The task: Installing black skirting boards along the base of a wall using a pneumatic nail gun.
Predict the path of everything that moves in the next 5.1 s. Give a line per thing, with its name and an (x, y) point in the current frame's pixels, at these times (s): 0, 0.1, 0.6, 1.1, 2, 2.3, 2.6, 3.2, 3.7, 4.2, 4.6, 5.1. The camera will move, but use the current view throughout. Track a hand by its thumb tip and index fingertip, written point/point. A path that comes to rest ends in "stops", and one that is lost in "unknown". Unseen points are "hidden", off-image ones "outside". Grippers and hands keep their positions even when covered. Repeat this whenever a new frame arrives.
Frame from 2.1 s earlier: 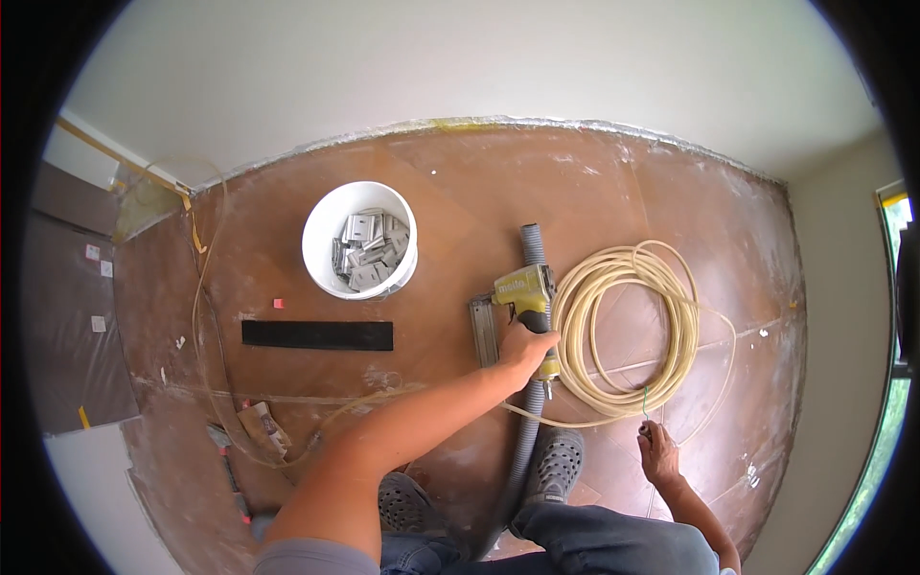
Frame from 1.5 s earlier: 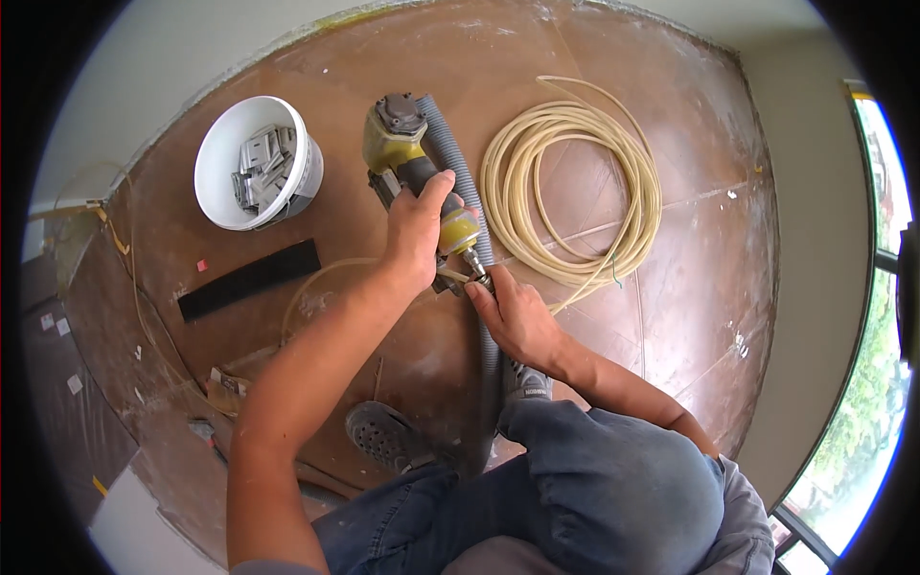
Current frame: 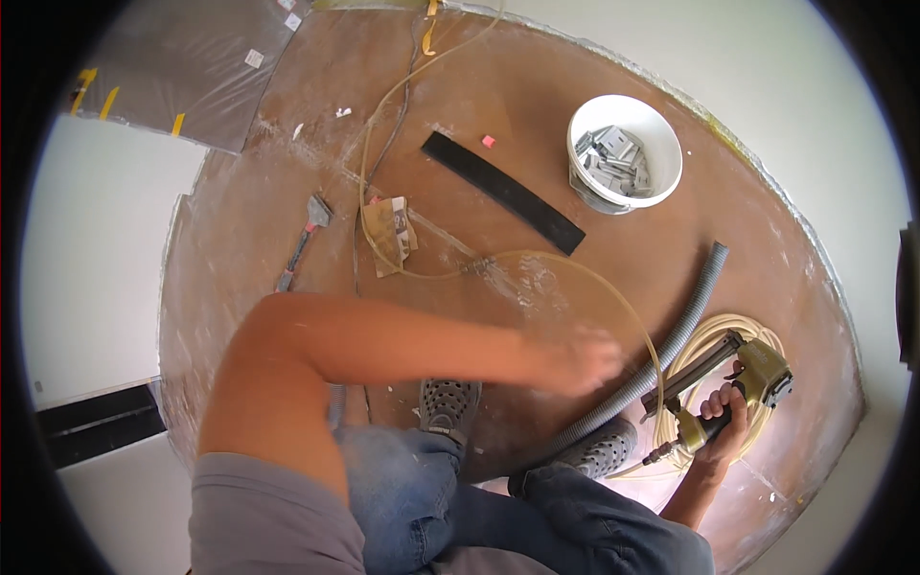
yellow pneumatic nail gun: (742, 382) (743, 389) (728, 379) (691, 383) (675, 390) (673, 389) (672, 391) (664, 391) stops
small metal clip: hidden hidden hidden hidden (609, 144) (663, 154) (681, 167) (697, 142) (705, 128) (717, 133) (716, 154) (705, 135)
left hand: (594, 382)/(597, 372) (525, 309)/(539, 285) (381, 301)/(381, 299) (552, 152)/(551, 148) (608, 141)/(600, 135) (666, 148)/(653, 148) (686, 158)/(679, 157) (694, 134)/(696, 130) (697, 130)/(699, 124) (713, 131)/(709, 121) (720, 145)/(707, 138) (699, 136)/(696, 129)
right hand: (736, 389)/(737, 364) (749, 398)/(743, 369) (708, 394)/(707, 398) (666, 404)/(710, 376) (645, 411)/(696, 384) (645, 413)/(694, 384) (642, 413)/(690, 385) (636, 414)/(685, 385) (636, 415)/(691, 388) (634, 421)/(684, 390) stops

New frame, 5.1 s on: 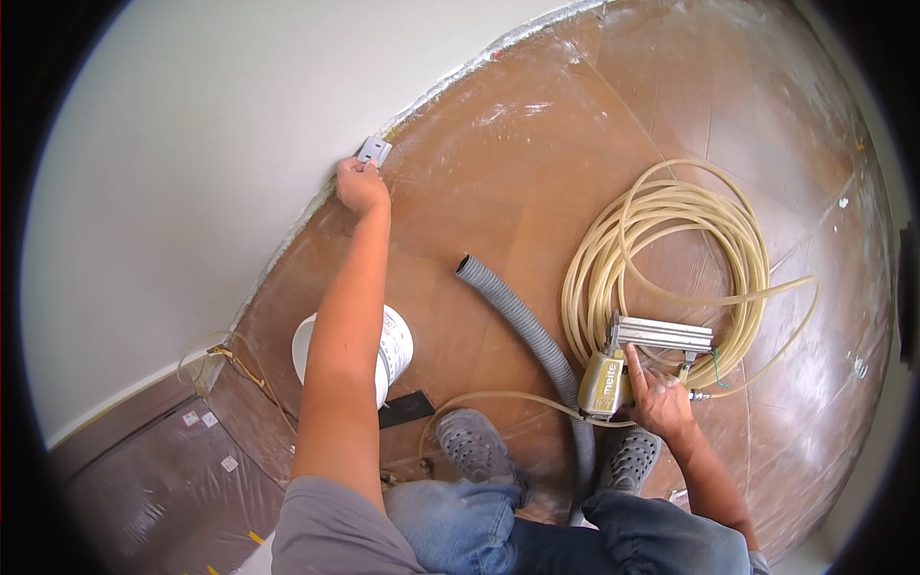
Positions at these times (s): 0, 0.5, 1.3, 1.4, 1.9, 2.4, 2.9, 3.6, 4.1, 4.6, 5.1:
small metal clip: (374, 151) (365, 147) (366, 146) (367, 147) (367, 145) (368, 144) (360, 144) (366, 141) (369, 147) (413, 139) (435, 147)
left hand: (373, 161)/(364, 162) (362, 150)/(364, 161) (360, 148)/(367, 158) (359, 147)/(368, 157) (356, 145)/(366, 153) (355, 143)/(365, 152) (352, 142)/(357, 149) (353, 141)/(361, 149) (356, 146)/(362, 155) (414, 149)/(404, 153) (435, 155)/(418, 136)
right hand: (627, 408)/(634, 345) (627, 407)/(633, 345) (627, 408)/(634, 345) (627, 409)/(634, 346) (632, 412)/(635, 346) (627, 410)/(633, 347) (633, 402)/(633, 346) (632, 402)/(635, 343) (619, 408)/(629, 346) (615, 399)/(628, 341) (625, 380)/(628, 336)

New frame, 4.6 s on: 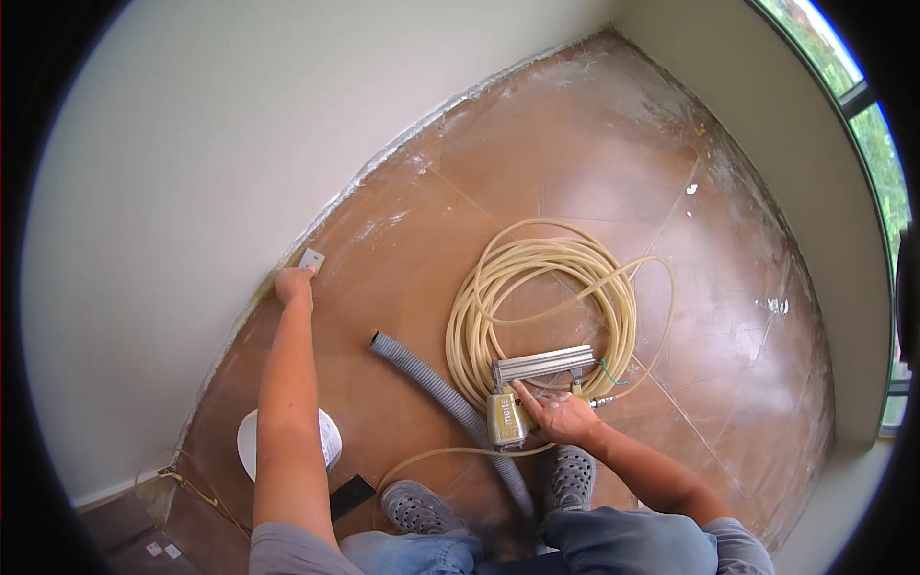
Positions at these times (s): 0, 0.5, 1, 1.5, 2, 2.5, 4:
black skirting board piece: (348, 497) (348, 497) (348, 497) (348, 497) (348, 497) (326, 511) (416, 505)
small metal clip: (310, 260) (329, 264) (337, 272) (410, 443) (485, 480) (500, 463) (431, 480)
left hand: (313, 269)/(305, 273) (330, 271)/(314, 256) (335, 275)/(328, 265) (409, 445)/(402, 430) (472, 493)/(455, 485) (359, 503)/(344, 495) (422, 500)/(413, 482)
right hand: (532, 434)/(522, 381) (534, 415)/(519, 377) (531, 416)/(516, 377) (518, 434)/(510, 394) (489, 476)/(485, 469) (503, 463)/(500, 454) (445, 487)/(443, 474)

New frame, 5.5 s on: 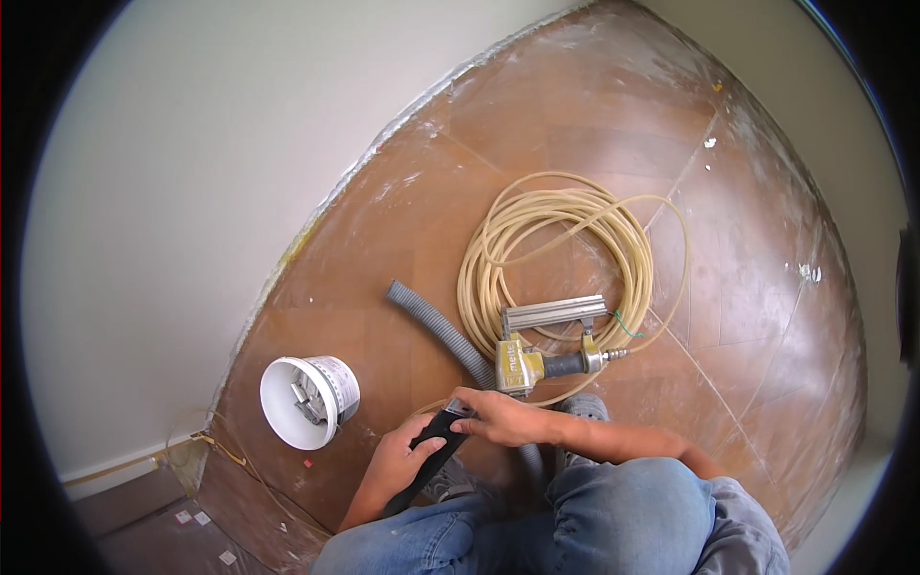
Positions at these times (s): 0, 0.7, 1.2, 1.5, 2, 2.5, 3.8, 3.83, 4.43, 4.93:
yellow pneumatic nail gun: (538, 354) (529, 349) (529, 343) (538, 349) (535, 344) (471, 247) (599, 211) (598, 213) (612, 196) (612, 196)
black skirting board piece: (424, 457) (293, 379) (250, 365) (270, 343) (321, 239) (327, 245) (360, 167) (362, 168) (389, 196) (400, 206)
small metal clip: (456, 407) (390, 308) (328, 295) (324, 277) (368, 172) (378, 169) (417, 112) (419, 113) (455, 156) (478, 159)
left hand: (443, 442)/(440, 417) (350, 349)/(351, 321) (295, 325)/(300, 302) (302, 309)/(304, 288) (347, 199)/(349, 184) (348, 216)/(344, 199) (350, 175)/(352, 160) (353, 176)/(356, 161) (381, 207)/(386, 191) (382, 228)/(393, 210)
right hand: (454, 429)/(455, 413) (523, 373)/(522, 333) (550, 358)/(538, 322) (553, 382)/(542, 326) (556, 373)/(539, 313) (489, 271)/(480, 230) (591, 241)/(614, 194) (591, 244)/(613, 195) (538, 180)/(552, 147) (470, 161)/(492, 154)

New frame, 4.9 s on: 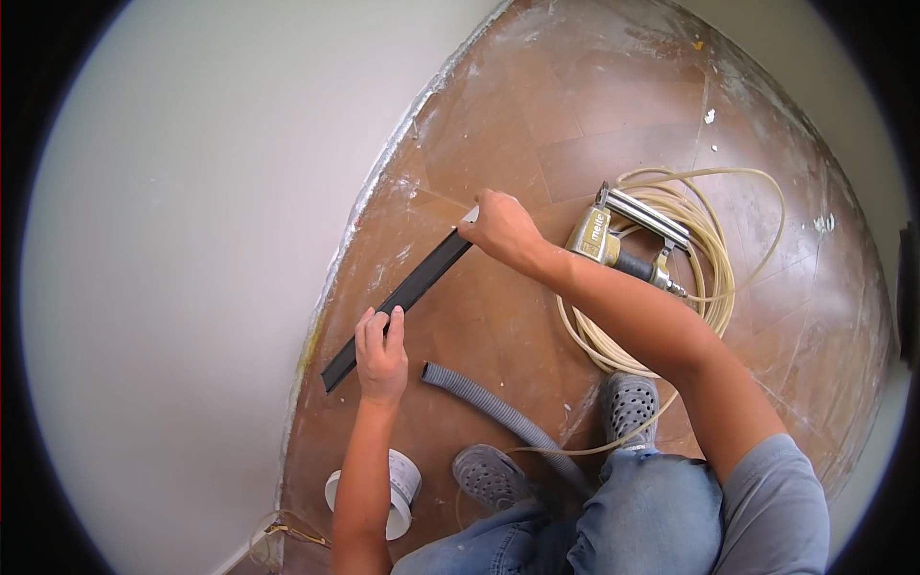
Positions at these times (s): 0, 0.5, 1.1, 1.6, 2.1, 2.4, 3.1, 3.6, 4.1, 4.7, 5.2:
black skirting board piece: (402, 298) (349, 275) (351, 233) (373, 215) (368, 247) (363, 290) (367, 207) (375, 177) (374, 178) (375, 177) (371, 184)
small metal clip: (470, 217) (399, 188) (391, 146) (411, 127) (412, 153) (416, 193) (412, 124) (419, 103) stops
left hand: (392, 327)/(397, 309) (335, 308)/(335, 290) (338, 265)/(335, 252) (363, 236)/(360, 223) (358, 268)/(353, 257) (342, 320)/(336, 306) (357, 226)/(355, 216) (366, 205)/(367, 187) (395, 193)/(390, 168) (400, 185)/(387, 158) (400, 186)/(392, 162)
right hand: (463, 225)/(484, 204) (413, 164)/(426, 172) (410, 167)/(404, 147) (450, 108)/(459, 94) (418, 143)/(413, 127) (439, 141)/(439, 122) (438, 123)/(439, 111) (422, 141)/(418, 121) (420, 146)/(414, 121) (423, 144)/(414, 121) (444, 185)/(429, 157)

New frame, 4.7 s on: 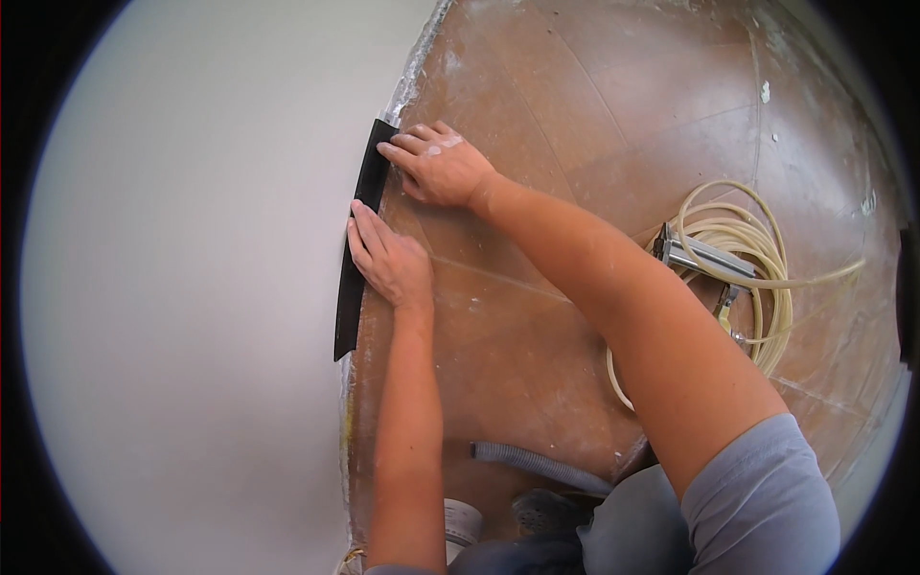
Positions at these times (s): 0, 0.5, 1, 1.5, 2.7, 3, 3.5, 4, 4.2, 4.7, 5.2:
yellow pneumatic nail gun: (697, 264) (697, 264) (668, 291) (573, 230) (439, 148) (440, 147) (441, 148) (450, 148) (496, 102) (454, 121) (446, 128)
right hand: (407, 175)/(386, 146) (448, 238)/(419, 206) (681, 337)/(695, 280) (604, 241)/(558, 198) (476, 157)/(443, 133) (481, 159)/(446, 131) (477, 157)/(439, 131) (493, 156)/(479, 129) (507, 132)/(519, 133) (451, 120)/(454, 121) (444, 130)/(449, 130)

